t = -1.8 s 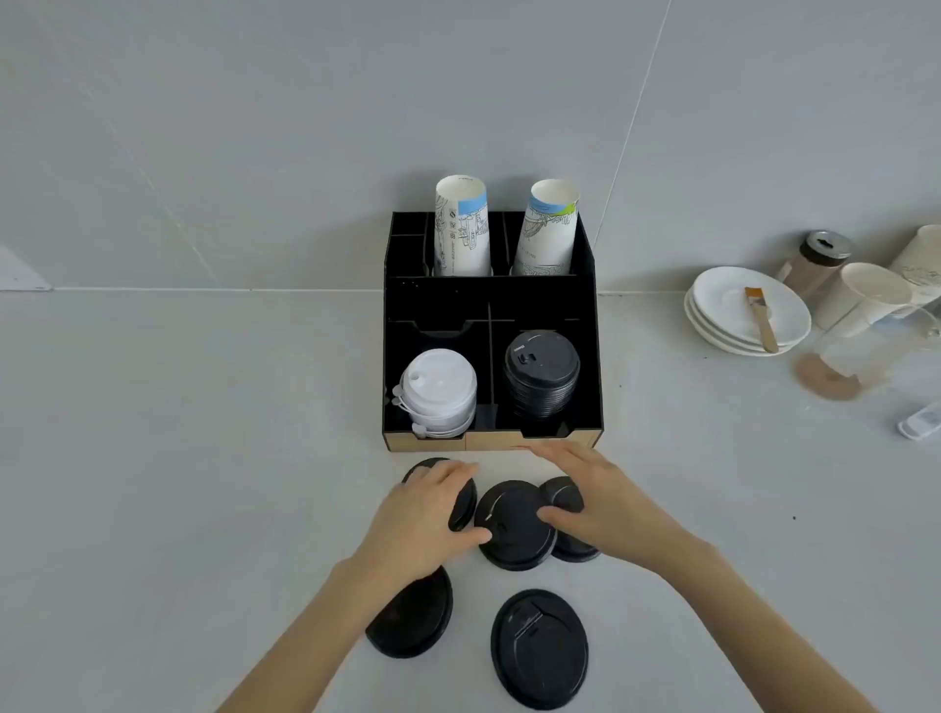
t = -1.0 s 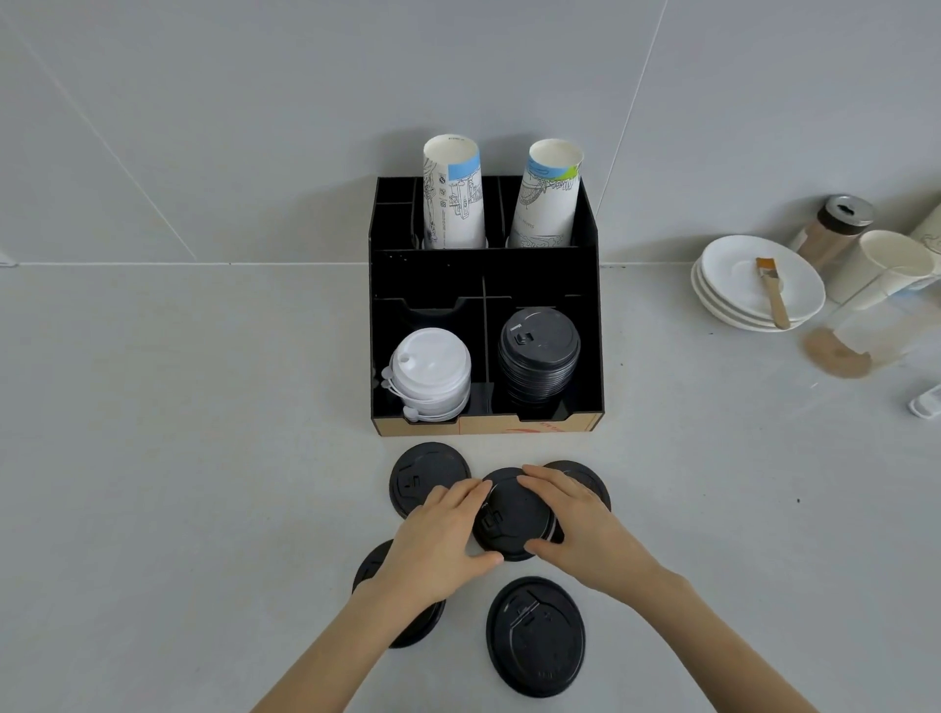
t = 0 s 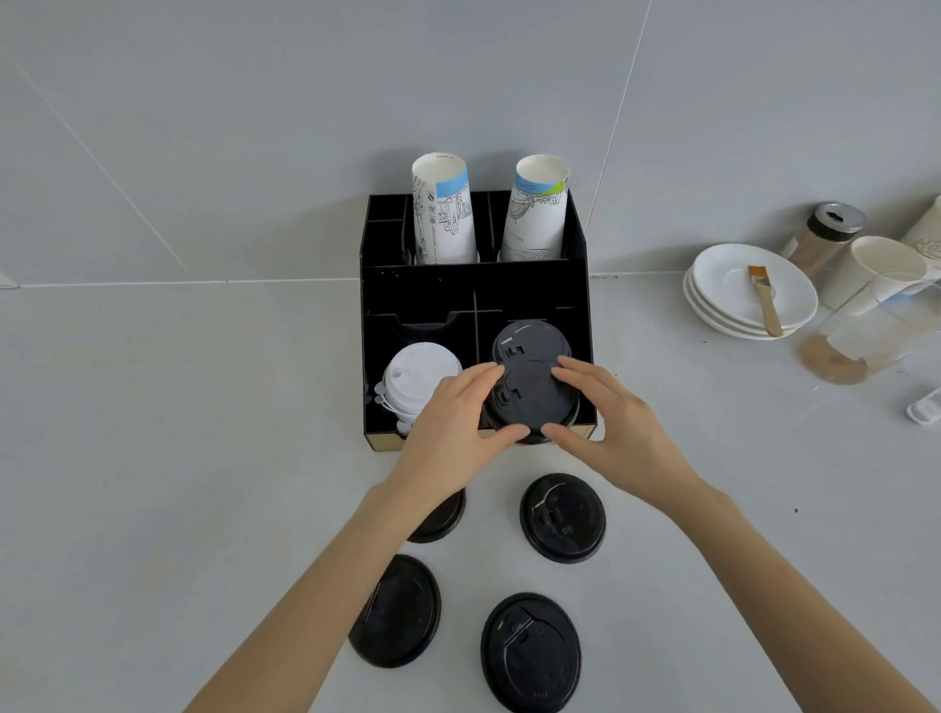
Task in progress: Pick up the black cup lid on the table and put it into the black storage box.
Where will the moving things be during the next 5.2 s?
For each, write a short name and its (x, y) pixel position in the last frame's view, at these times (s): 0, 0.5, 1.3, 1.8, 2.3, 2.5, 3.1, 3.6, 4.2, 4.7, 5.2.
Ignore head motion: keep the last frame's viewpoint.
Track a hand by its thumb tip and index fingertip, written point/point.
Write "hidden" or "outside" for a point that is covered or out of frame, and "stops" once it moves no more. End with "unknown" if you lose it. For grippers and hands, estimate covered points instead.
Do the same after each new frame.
black cup lid: (531, 400) (533, 345) (534, 349) (534, 348) (534, 348) (534, 348) (534, 348) hidden hidden hidden hidden
black cup lid: (562, 517) (562, 517) (562, 517) (562, 517) (564, 514) (562, 514) (562, 452) (544, 360) (533, 345) stops
left hand: (528, 419)/(504, 352) (531, 366)/(508, 312) (522, 370)/(505, 322) (541, 467)/(535, 418) (553, 535)/(536, 472) (552, 534)/(535, 469) (551, 474)/(535, 407) (533, 385)/(514, 329) (526, 370)/(504, 322) (526, 369)/(505, 320) (466, 398)/(448, 349)
right hand: (542, 423)/(547, 363) (540, 369)/(548, 318) (550, 375)/(560, 321) (588, 467)/(592, 408) (581, 542)/(582, 475) (579, 538)/(581, 475) (580, 481)/(586, 419) (562, 386)/(567, 333) (548, 365)/(552, 318) (550, 372)/(557, 322) (520, 396)/(515, 340)

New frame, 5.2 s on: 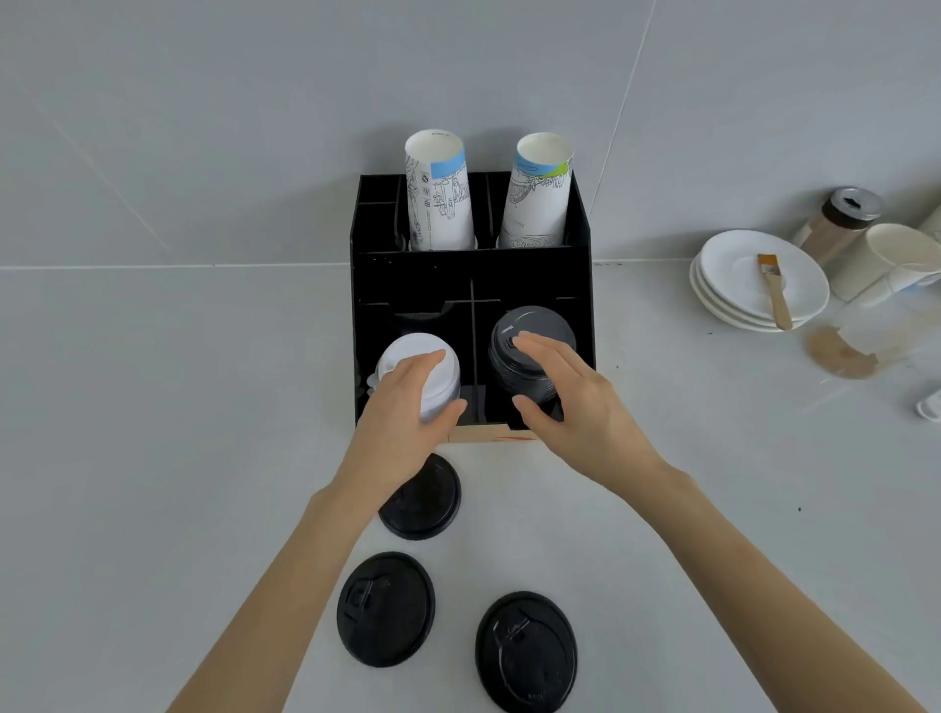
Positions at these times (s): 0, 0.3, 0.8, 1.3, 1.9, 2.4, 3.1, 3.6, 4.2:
black cup lid: (419, 495) (419, 495) (413, 494) (418, 493) (439, 472) (503, 395) (538, 336) stops
left hand: (462, 395)/(443, 343) (409, 450)/(398, 399) (402, 509)/(383, 451) (408, 512)/(390, 453) (431, 491)/(412, 425) (492, 419)/(470, 355) (532, 359)/(504, 307) (528, 356)/(502, 309) (504, 411)/(489, 358)
right hand: (518, 393)/(514, 334) (468, 459)/(461, 400) (436, 517)/(437, 454) (438, 512)/(438, 454) (462, 492)/(462, 433) (522, 424)/(526, 362) (554, 361)/(561, 307) (546, 360)/(555, 309) (552, 399)/(565, 331)

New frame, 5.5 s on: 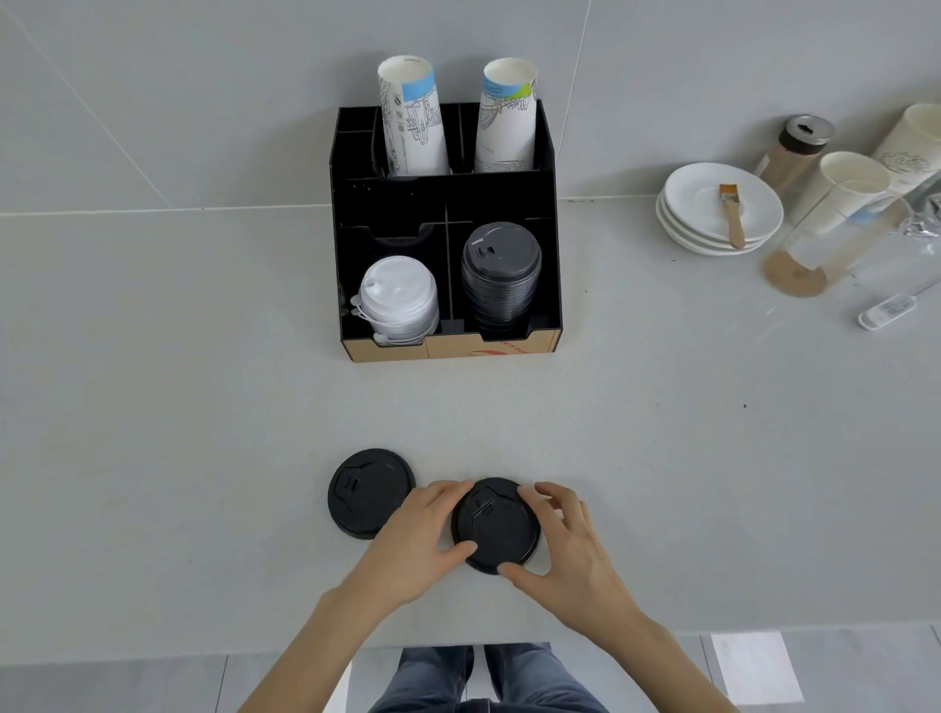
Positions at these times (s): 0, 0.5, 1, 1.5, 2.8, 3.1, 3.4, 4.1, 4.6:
black cup lid: (496, 525) (496, 516) (491, 445) (500, 349) (501, 248) stops
left hand: (479, 533)/(477, 466) (485, 539)/(479, 462) (487, 468)/(457, 401) (494, 375)/(468, 317) (503, 273)/(462, 243) (503, 272)/(466, 244) (502, 274)/(467, 244) (420, 347)/(397, 308) (367, 476)/(336, 429)
right hand: (499, 555)/(516, 476) (507, 540)/(513, 462) (510, 469)/(519, 401) (525, 369)/(528, 311) (515, 266)/(518, 213) (514, 267)/(519, 215) (512, 269)/(518, 215) (450, 326)/(443, 265) (389, 472)/(383, 405)

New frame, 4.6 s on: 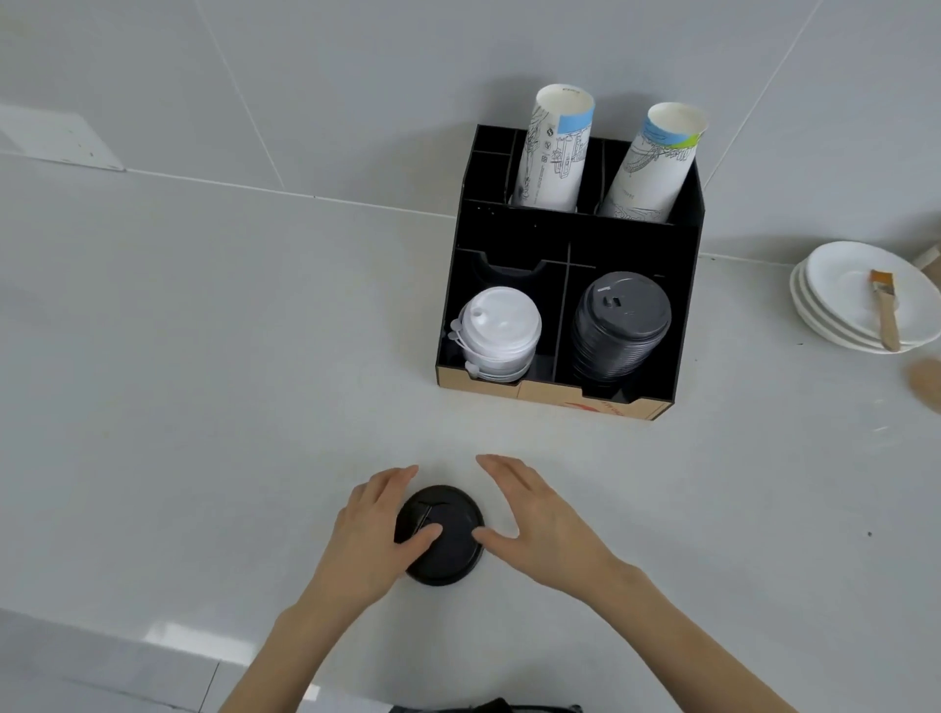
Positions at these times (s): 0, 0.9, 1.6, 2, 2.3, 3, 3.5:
black cup lid: (438, 534) (451, 514) (537, 426) (602, 368) (631, 315) (626, 306) (624, 307)
left hand: (446, 522)/(417, 459) (447, 547)/(431, 463) (551, 464)/(520, 388) (605, 398)/(580, 327) (631, 343)/(598, 281) (631, 330)/(596, 277) (631, 332)/(597, 282)
right hand: (469, 524)/(473, 447) (465, 534)/(467, 461) (553, 457)/(568, 384) (629, 394)/(645, 328) (660, 342)/(673, 275) (645, 330)/(659, 274) (638, 331)/(657, 276)

